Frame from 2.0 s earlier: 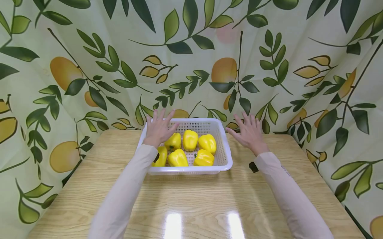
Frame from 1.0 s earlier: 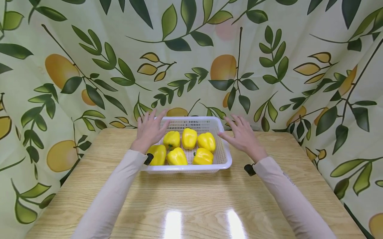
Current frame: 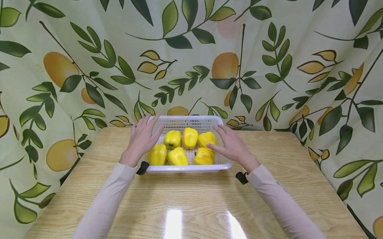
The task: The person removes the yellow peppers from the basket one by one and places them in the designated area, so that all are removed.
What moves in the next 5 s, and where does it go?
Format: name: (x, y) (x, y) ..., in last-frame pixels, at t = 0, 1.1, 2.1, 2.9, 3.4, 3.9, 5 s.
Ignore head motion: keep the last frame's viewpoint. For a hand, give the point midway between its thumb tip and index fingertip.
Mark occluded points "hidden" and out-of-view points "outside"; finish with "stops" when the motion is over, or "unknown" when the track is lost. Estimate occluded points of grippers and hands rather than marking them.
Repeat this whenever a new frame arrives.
left hand: (162, 119) (148, 135) (147, 142) stops
right hand: (212, 137) (203, 147) (201, 156) stops

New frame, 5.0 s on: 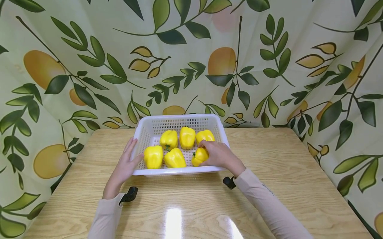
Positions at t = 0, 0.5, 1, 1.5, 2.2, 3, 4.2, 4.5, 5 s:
yellow bell pepper: (201, 157) (200, 155) (200, 151) (202, 147) (208, 140) (226, 128) (237, 131) (237, 133) (237, 135)
right hand: (199, 158) (199, 156) (199, 153) (201, 148) (208, 140) (225, 127) (239, 127) (239, 128) (239, 130)

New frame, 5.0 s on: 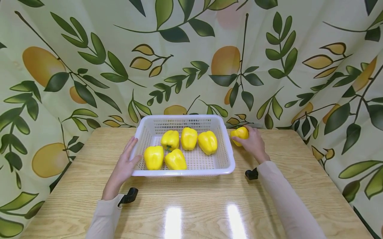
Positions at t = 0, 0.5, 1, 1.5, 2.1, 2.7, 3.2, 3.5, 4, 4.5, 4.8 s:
right hand: (242, 131) (242, 133) (245, 134) (248, 134) (246, 132) (246, 131) (242, 127) (237, 127) (228, 128) (219, 132) (215, 133)

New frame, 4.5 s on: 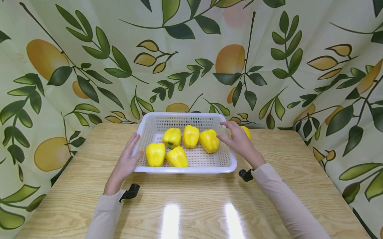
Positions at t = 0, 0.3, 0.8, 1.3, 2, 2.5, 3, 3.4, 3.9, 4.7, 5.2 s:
right hand: (221, 130) (217, 132) (211, 133) (209, 135) (207, 139) (207, 142) (206, 144) stops

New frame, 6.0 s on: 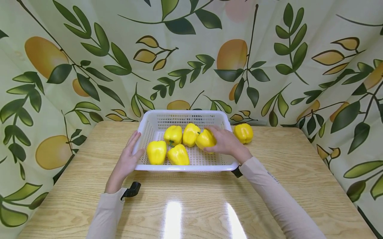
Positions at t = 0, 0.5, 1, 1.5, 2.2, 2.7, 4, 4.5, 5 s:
yellow bell pepper: (206, 140) (206, 138) (207, 136) (208, 134) (208, 135) (207, 134) (223, 124) (231, 123) (238, 123)
right hand: (206, 139) (205, 136) (206, 134) (207, 132) (207, 132) (207, 131) (224, 121) (232, 120) (240, 119)

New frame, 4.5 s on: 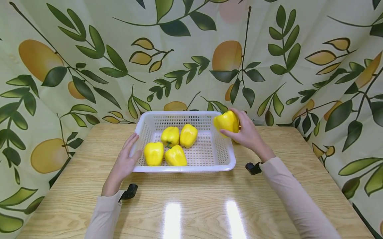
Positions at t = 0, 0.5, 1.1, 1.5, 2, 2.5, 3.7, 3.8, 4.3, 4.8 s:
yellow bell pepper: (227, 123) (234, 123) (247, 122) (251, 121) (256, 123) (259, 126) (261, 129) (261, 130) (260, 133) (258, 133)
right hand: (228, 120) (236, 119) (250, 117) (255, 117) (260, 118) (263, 120) (266, 124) (265, 124) stops

